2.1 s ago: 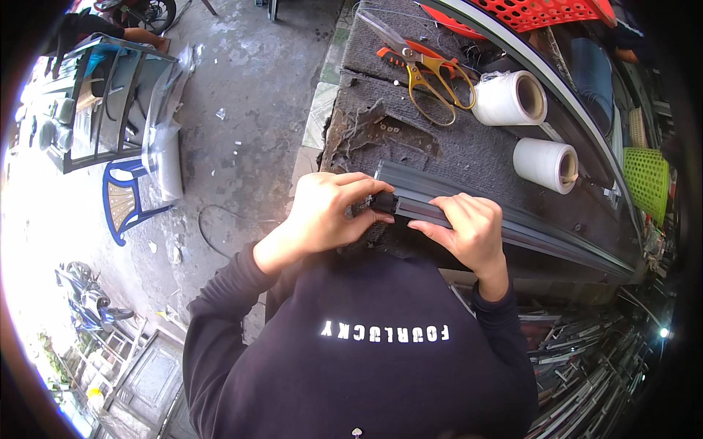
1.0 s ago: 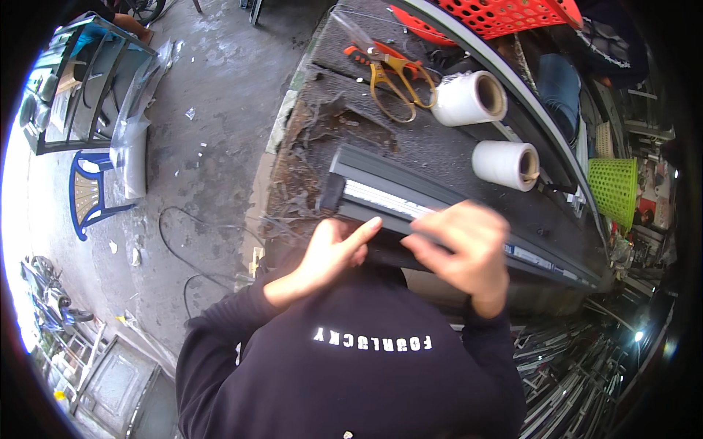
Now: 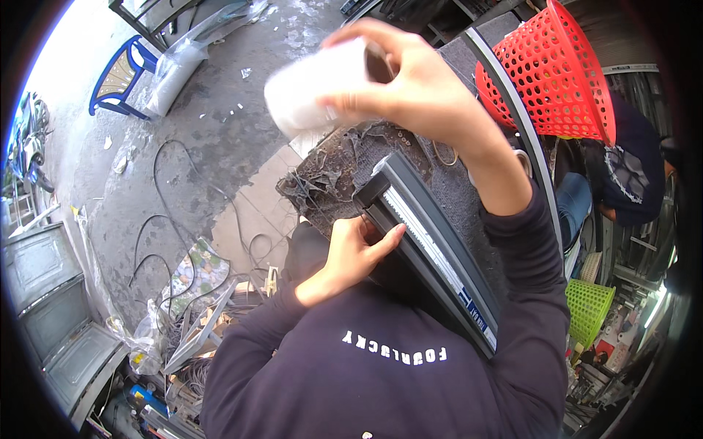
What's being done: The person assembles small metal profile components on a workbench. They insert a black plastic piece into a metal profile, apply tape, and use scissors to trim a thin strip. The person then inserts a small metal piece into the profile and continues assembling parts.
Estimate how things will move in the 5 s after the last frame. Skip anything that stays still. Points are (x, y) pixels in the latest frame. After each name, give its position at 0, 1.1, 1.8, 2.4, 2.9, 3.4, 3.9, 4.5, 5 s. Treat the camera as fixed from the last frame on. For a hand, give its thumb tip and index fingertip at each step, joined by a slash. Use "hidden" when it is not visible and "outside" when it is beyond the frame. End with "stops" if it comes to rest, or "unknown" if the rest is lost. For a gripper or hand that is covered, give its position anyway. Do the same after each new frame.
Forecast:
long grey metal profile with blue label: (437, 263) (452, 287) stops
smaller roll of clear film: (324, 86) (500, 243) (506, 246) stops
left hand: (405, 227)/(387, 244) (316, 182)/(296, 149) (393, 199)/(439, 172) (375, 191)/(432, 193) (380, 210)/(421, 219) (393, 141)/(437, 141) (429, 187)/(427, 162) (368, 215)/(423, 168) (483, 366)/(499, 363)
right hand: (334, 135)/(331, 85) (498, 260)/(514, 225) (397, 276)/(387, 251) (397, 273)/(382, 254) (394, 277)/(381, 253) (398, 269)/(384, 248) (381, 260)/(390, 231) (452, 362)/(468, 367) (421, 385)/(424, 381)

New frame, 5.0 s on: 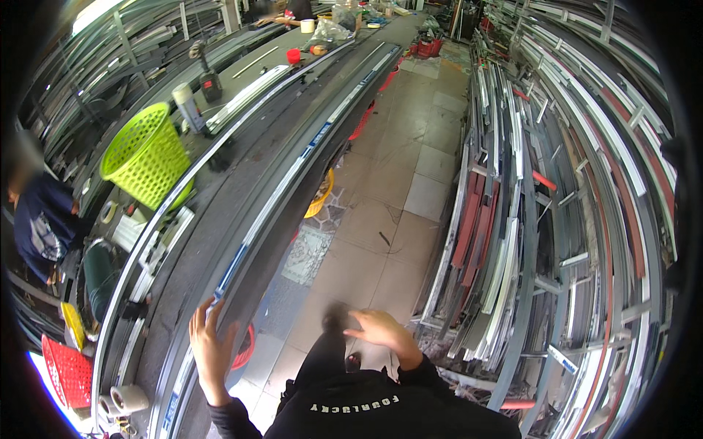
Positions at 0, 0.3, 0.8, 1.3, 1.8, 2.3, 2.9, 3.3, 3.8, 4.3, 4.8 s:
long grey metal profile with blue label: (264, 214) (264, 214) (264, 214) (264, 214) (359, 120) (349, 68) (330, 93) (375, 48) stops
long narrow metal rail: (181, 187) (181, 187) (181, 187) (181, 187) (181, 187) (181, 187) (181, 187) (264, 133) (306, 89) (358, 138) (367, 97)
left hand: (233, 326)/(219, 303) (291, 193)/(286, 186) (359, 108)/(330, 92) (356, 114)/(329, 103) (361, 111)/(336, 103) (328, 100)/(300, 99) (263, 179)/(259, 214) (247, 139)/(236, 167) (264, 88)/(255, 99) (331, 149)/(332, 160) (328, 79)/(335, 89)
right hand: (344, 334)/(351, 316) (367, 234)/(373, 223) (422, 151)/(424, 147) (385, 90)/(359, 67) (382, 82)/(362, 74) (384, 66)/(364, 55) (376, 65)/(357, 59) (324, 71)/(318, 64) (368, 36)/(364, 36) (391, 63)/(386, 60) (389, 71)/(381, 63)

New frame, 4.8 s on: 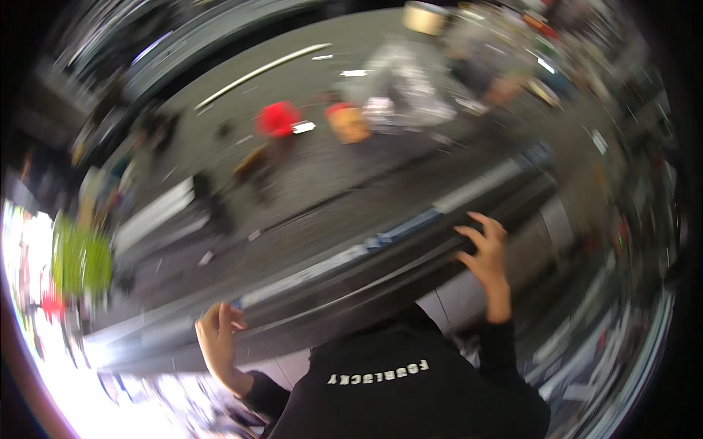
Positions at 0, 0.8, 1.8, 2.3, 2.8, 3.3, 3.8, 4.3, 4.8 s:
long narrow metal rail: (341, 302) (517, 212) stops
small black plastic pieces: hidden hidden hidden hidden hidden hidden hidden (605, 67) (614, 109)
left hand: (224, 299)/(237, 311) (491, 219)/(487, 204) (558, 163)/(552, 150) (606, 137)/(604, 131) (623, 135)/(620, 136) (615, 118)/(612, 128) (606, 116)/(601, 117) (605, 116)/(602, 116) (601, 109)/(605, 107)
right hand: (458, 256)/(461, 232) (491, 236)/(484, 231) (571, 199)/(565, 196) (569, 238)/(567, 241) (595, 191)/(591, 192) (610, 70)/(608, 71) (606, 76)/(604, 80) (606, 69)/(602, 68) (617, 111)/(615, 109)

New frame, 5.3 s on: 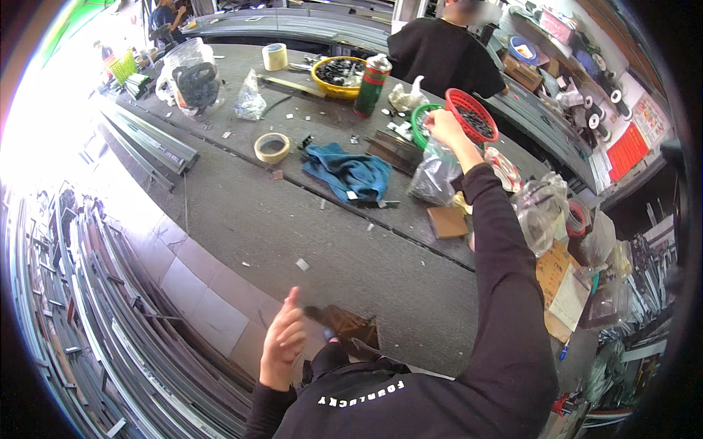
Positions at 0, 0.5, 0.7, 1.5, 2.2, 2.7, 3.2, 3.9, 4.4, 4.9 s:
left hand: (284, 303)/(295, 286) (250, 301)/(250, 280) (264, 300)/(269, 281) (255, 319)/(253, 300) (263, 301)/(279, 295) (158, 286)/(162, 302) (195, 143)/(192, 148) (107, 172)/(109, 168) (126, 215)/(131, 220) (105, 234)/(106, 236)
right hand: (424, 125)/(425, 123) (424, 135)/(432, 133) (430, 128)/(437, 127) (415, 122)/(424, 120) (272, 317)/(258, 313) (187, 287)/(182, 276) (244, 195)/(248, 185) (132, 153)/(134, 146) (107, 143)/(108, 141) (82, 142)/(84, 140)

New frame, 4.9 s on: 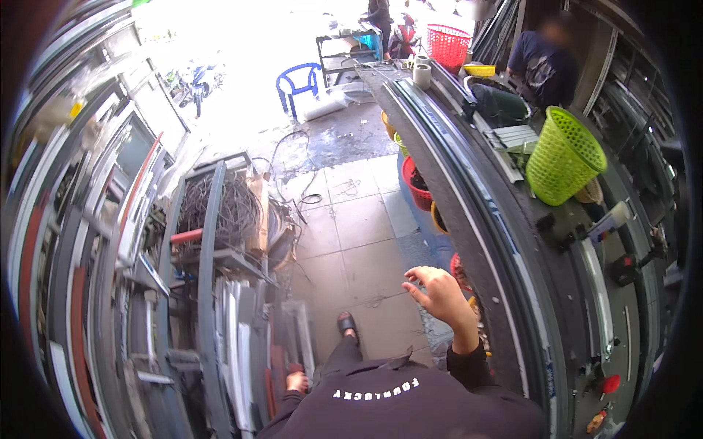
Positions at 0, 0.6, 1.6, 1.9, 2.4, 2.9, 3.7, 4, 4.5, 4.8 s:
yellow-handled scissors: hidden (395, 46) (385, 62) (364, 127) (360, 261) (373, 383) hidden hidden hidden hidden
left hand: (308, 368)/(308, 372) (293, 211)/(295, 216) (328, 149)/(321, 154) (349, 157)/(342, 161) (371, 219)/(372, 218) (409, 293)/(407, 287) outside/(446, 436) (452, 438)/(447, 434) outside unknown
right hand: (406, 287)/(411, 278) (378, 98)/(384, 104) (381, 88)/(385, 91) (354, 145)/(355, 151) (351, 268)/(346, 280) (361, 372)/(353, 377) unknown

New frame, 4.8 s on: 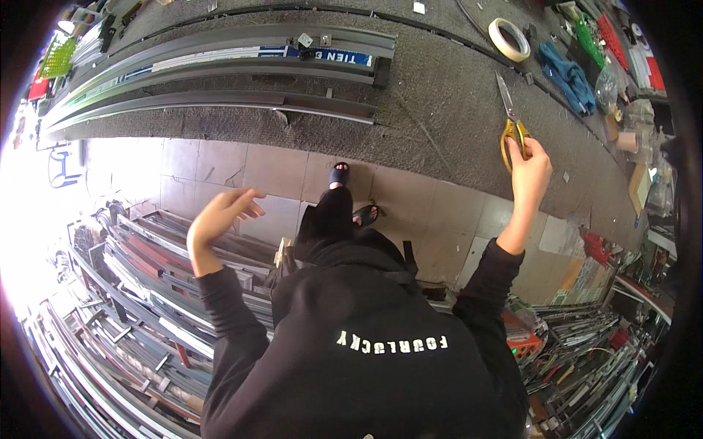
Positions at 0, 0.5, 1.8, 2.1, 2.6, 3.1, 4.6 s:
yellow-handled scissors: (512, 126) (511, 115) (554, 171) (585, 305) (575, 306) (594, 304) (644, 267)
thin grey cord: (412, 115) (393, 97) (538, 215) (579, 259) (617, 268) (637, 270) (649, 257)
left hand: (250, 189)/(259, 193) (364, 83)/(370, 35) (529, 208)/(513, 211) (591, 227)/(578, 225) (628, 257)/(620, 252) (640, 265)/(635, 261) (647, 253)/(643, 255)
right hand: (510, 140)/(520, 144) (398, 99)/(408, 96) (535, 189)/(540, 188) (565, 299)/(561, 299) (565, 297)/(560, 303) (587, 298)/(582, 301) (642, 271)/(635, 268)

